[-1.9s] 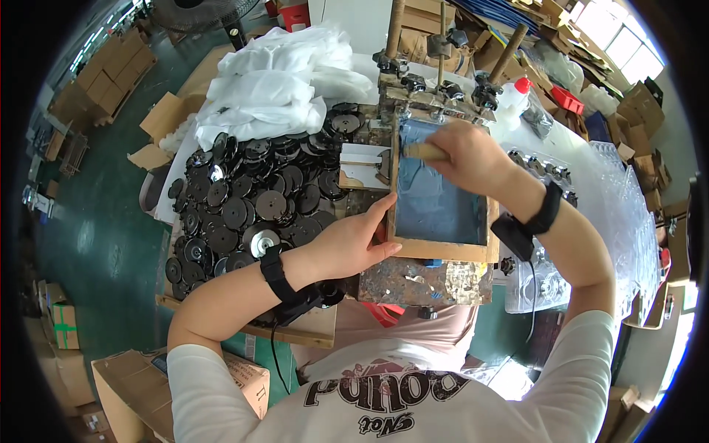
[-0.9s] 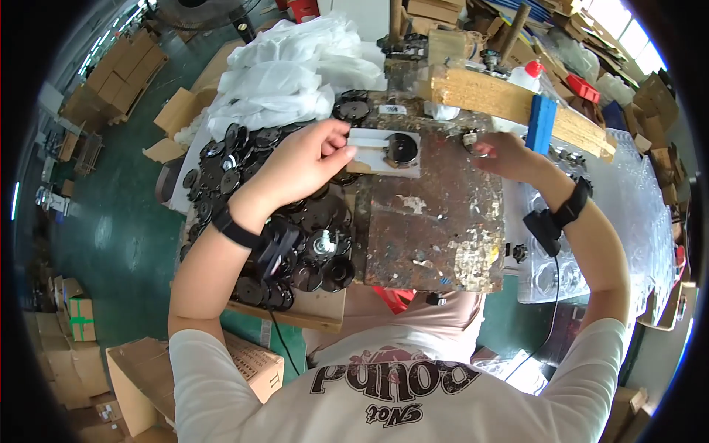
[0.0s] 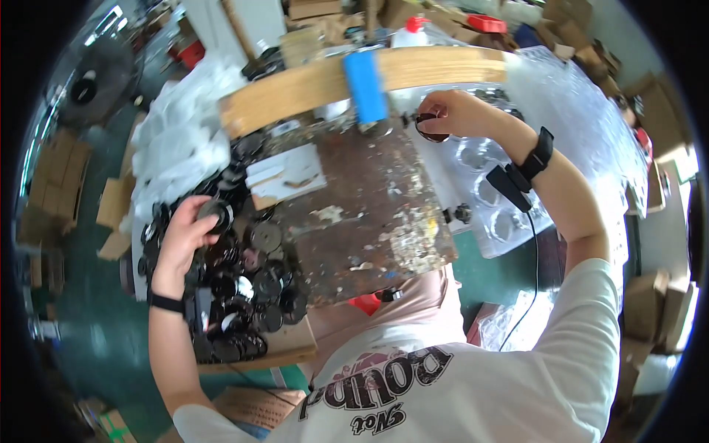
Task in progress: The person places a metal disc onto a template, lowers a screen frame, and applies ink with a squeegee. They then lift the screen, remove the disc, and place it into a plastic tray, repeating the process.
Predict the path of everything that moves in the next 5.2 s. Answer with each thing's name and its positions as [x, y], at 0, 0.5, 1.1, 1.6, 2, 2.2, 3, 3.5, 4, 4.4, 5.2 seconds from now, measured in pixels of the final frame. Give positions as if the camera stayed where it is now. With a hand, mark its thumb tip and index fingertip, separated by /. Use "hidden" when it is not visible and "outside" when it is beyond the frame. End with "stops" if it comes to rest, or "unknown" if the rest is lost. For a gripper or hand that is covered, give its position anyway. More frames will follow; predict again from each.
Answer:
wooden screen printing frame: [360, 78] [360, 78] [371, 82] [357, 138] [353, 166] [346, 168] [365, 71] [365, 71] [365, 71] [365, 71] [379, 71]
wooden squeegee: [302, 47] [302, 47] [302, 47] [302, 47] [309, 108] [315, 162] [314, 42] stops
dark metal disc: [433, 127] [473, 158] stops
dark metal disc: [215, 216] [258, 185] [305, 162] hidden hidden hidden [277, 175] [290, 161] [455, 157] [490, 192] [490, 192]
dark metal disc: hidden hidden hidden hidden hidden hidden hidden [220, 237] [222, 205] [282, 160] [305, 163]
left hand: [215, 215]/[215, 204] [260, 191]/[257, 163] [304, 171]/[306, 144] [292, 197]/[275, 147] [324, 231]/[300, 184] [325, 233]/[299, 185] [252, 213]/[246, 176] [225, 245]/[208, 233] [227, 205]/[227, 190] [281, 153]/[281, 141] [294, 171]/[296, 151]
right hand: [424, 130]/[426, 117] [474, 143]/[473, 131] [470, 51]/[460, 52] [422, 89]/[411, 85] [333, 115]/[321, 99] [344, 160]/[333, 146] [424, 113]/[421, 105] [297, 171]/[303, 149] [448, 164]/[446, 147] [488, 171]/[488, 159] [448, 64]/[431, 47]

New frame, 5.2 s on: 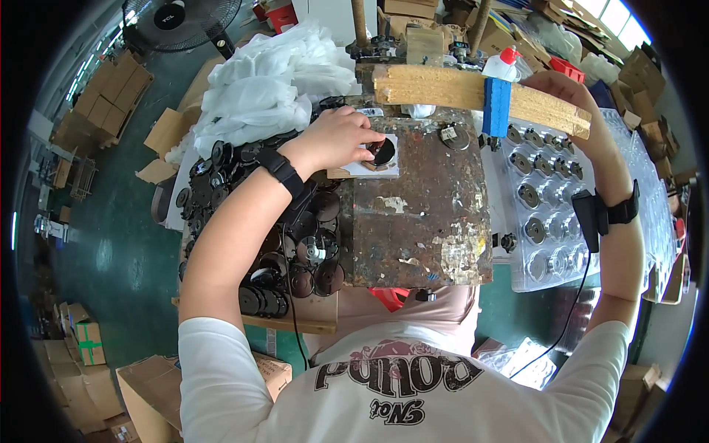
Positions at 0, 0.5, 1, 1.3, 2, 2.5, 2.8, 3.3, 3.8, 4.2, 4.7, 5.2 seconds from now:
wooden screen printing frame: [483, 92] [434, 162] [427, 168] [433, 166] [475, 96] [475, 96] [475, 96] [475, 96] [475, 96] [478, 98] [435, 160] [426, 170]
wooden squeegee: [424, 47] [424, 47] [405, 143] [419, 104] [423, 47] [423, 47] [423, 47] [423, 47] [423, 47] [423, 47] [423, 47] [403, 150]
dark metal disc: [380, 151] hidden hidden hidden [378, 150] [416, 139] [535, 168] [550, 195] stops
dark metal disc: hidden hidden hidden hidden hidden [317, 204] [304, 190] [344, 143] [388, 149] [379, 152] hidden hidden
left hand: [369, 154]/[375, 137] [374, 188]/[372, 146] [383, 208]/[373, 167] [383, 203]/[374, 162] [325, 176]/[316, 164] [315, 209]/[309, 191] [302, 196]/[300, 184] [341, 148]/[341, 135] [379, 158]/[383, 144] [371, 156]/[376, 133] [375, 180]/[371, 142] [384, 206]/[376, 159]
right hand: [536, 105]/[525, 84] [470, 105]/[457, 91] [426, 155]/[418, 137] [438, 107]/[429, 86] [408, 150]/[415, 139] [413, 147]/[418, 136] [522, 169]/[525, 159] [556, 170]/[559, 166] [547, 149]/[545, 141] [538, 108]/[529, 84] [477, 106]/[461, 88] [422, 161]/[416, 145]

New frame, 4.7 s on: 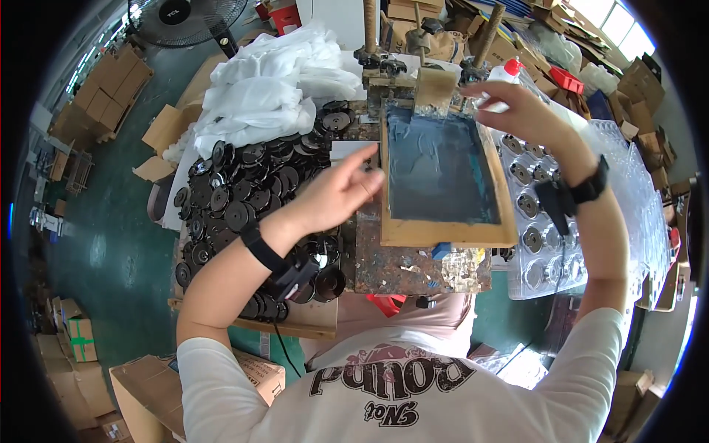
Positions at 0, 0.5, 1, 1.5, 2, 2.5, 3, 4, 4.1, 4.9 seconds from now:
wooden screen printing frame: [441, 172] [431, 180] [455, 156] [493, 112] [493, 112] [493, 112] [493, 112] [491, 117] [490, 124] [433, 178]
wooden squeegee: [435, 91] [410, 160] [436, 61] [436, 61] [436, 61] [436, 61] [436, 61] [436, 61] [436, 61] [412, 157]
dark metal disc: hidden hidden hidden [385, 156] [401, 148] [554, 175] [566, 206] stops
dark metal disc: hidden hidden hidden hidden [327, 188] [322, 173] [301, 173] [384, 158] stops
left hand: [380, 188]/[377, 150] [387, 213]/[380, 166] [390, 180]/[393, 132] [327, 170]/[320, 159] [329, 197]/[324, 176] [329, 185]/[329, 162] [304, 185]/[298, 171] [371, 166]/[388, 143] [371, 167]/[386, 141] [386, 212]/[378, 169]
right hand: [483, 118]/[468, 100] [427, 171]/[422, 155] [498, 80]/[494, 62] [435, 169]/[434, 147] [395, 159]/[399, 145] [546, 178]/[549, 170] [566, 187]/[571, 179] [543, 133]/[530, 107] [542, 135]/[528, 111] [424, 169]/[420, 153]

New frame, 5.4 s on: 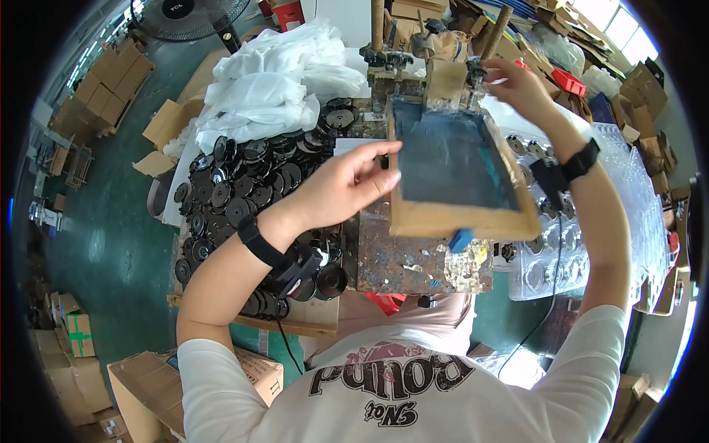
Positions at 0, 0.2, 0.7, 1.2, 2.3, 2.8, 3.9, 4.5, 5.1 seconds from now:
wooden screen printing frame: [453, 164] [488, 125] [505, 114] [505, 114] [485, 118] [482, 139] [442, 174] [497, 112] [497, 112]
wooden squeegee: [445, 84] [445, 84] [445, 84] [445, 84] [445, 84] [445, 84] [435, 108] [444, 55] [444, 55]
dark metal disc: [384, 157] [383, 157] [389, 149] [501, 161] [584, 210] stops
dark metal disc: hidden hidden [334, 194] [317, 181] [392, 154] [382, 156] hidden [387, 154] [418, 147]
left hand: [393, 185]/[395, 142] [386, 150]/[398, 104] [326, 203]/[316, 181] [318, 197]/[316, 178] [393, 155]/[401, 137] [371, 169]/[381, 146] [393, 199]/[384, 157] [338, 182]/[327, 177] [314, 203]/[307, 181]
right hand: [488, 91]/[484, 67] [517, 120]/[515, 108] [375, 160]/[384, 141] [481, 161]/[482, 151] [562, 135]/[559, 120] [542, 116]/[530, 111] [449, 117]/[443, 98] [449, 162]/[451, 147] [410, 155]/[411, 143]

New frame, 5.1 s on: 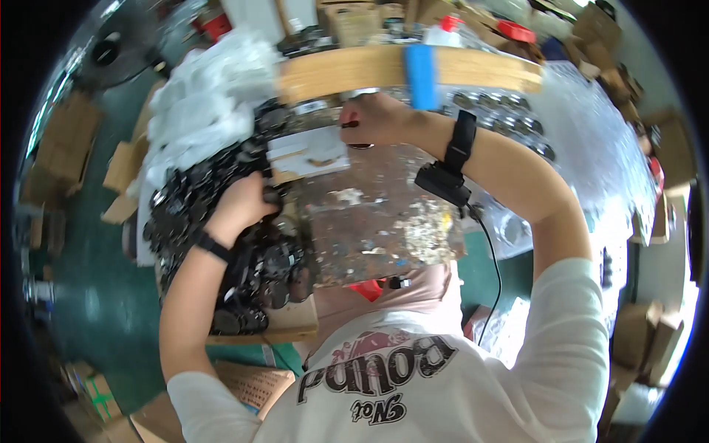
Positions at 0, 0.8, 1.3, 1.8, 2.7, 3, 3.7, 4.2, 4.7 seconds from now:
wooden screen printing frame: [410, 69] [410, 69] [410, 69] [416, 73] [377, 153] [380, 152] [412, 74] stops
wooden squeegee: [354, 25] [354, 25] [354, 25] [354, 25] [351, 141] [355, 104] [356, 34] stops
dark metal disc: [354, 127] [513, 230] stops
dark metal disc: [271, 196] [302, 140] [331, 141] [325, 144] hidden hidden [318, 147] [351, 127] [530, 197]
dark metal disc: hidden hidden hidden hidden hidden hidden [267, 117] [257, 115] [245, 113]
left hand: [270, 208]/[259, 189] [299, 145]/[303, 136] [332, 149]/[334, 131] [314, 154]/[321, 128] [338, 193]/[322, 154] [338, 190]/[322, 150] [271, 100]/[265, 100] [280, 119]/[273, 105] [239, 110]/[241, 99]
right hand: [350, 137]/[350, 124] [514, 201]/[511, 193] [515, 159]/[509, 151] [490, 81]/[470, 57] [371, 148]/[362, 133] [377, 115]/[365, 96] [367, 139]/[361, 121] [346, 142]/[347, 133] [526, 185]/[525, 185]

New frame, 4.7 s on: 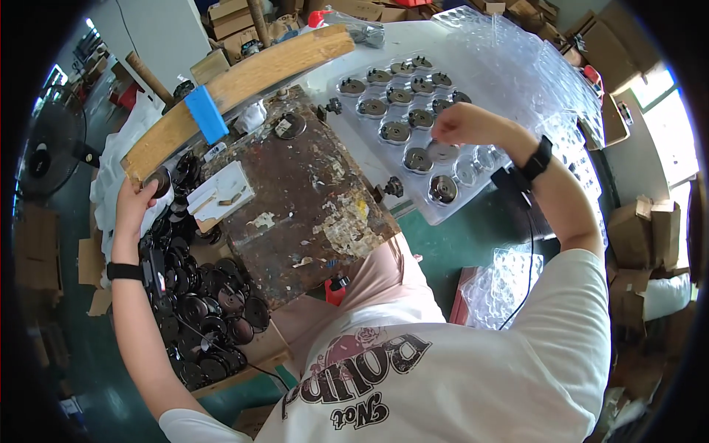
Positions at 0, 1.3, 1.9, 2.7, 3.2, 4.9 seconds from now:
wooden screen printing frame: [235, 92] [271, 134] [267, 175] [240, 87] stops
wooden squeegee: [211, 68] [211, 68] [234, 164] [220, 65] stops
dark metal disc: [443, 151] [462, 175] stops
dark metal disc: [157, 183] [205, 196] [205, 196] [205, 196] [212, 188] [435, 150]
dark metal disc: hidden hidden hidden hidden [160, 284] [216, 190]
left hand: [154, 181]/[154, 170] [221, 208]/[213, 172] [255, 230]/[231, 194] [166, 210]/[160, 164] [170, 297]/[151, 273] [209, 182]/[216, 175]
right hand: [439, 140]/[439, 141] [333, 78]/[311, 71] [255, 164]/[244, 152] [326, 81]/[321, 74] [224, 193]/[220, 171] unknown

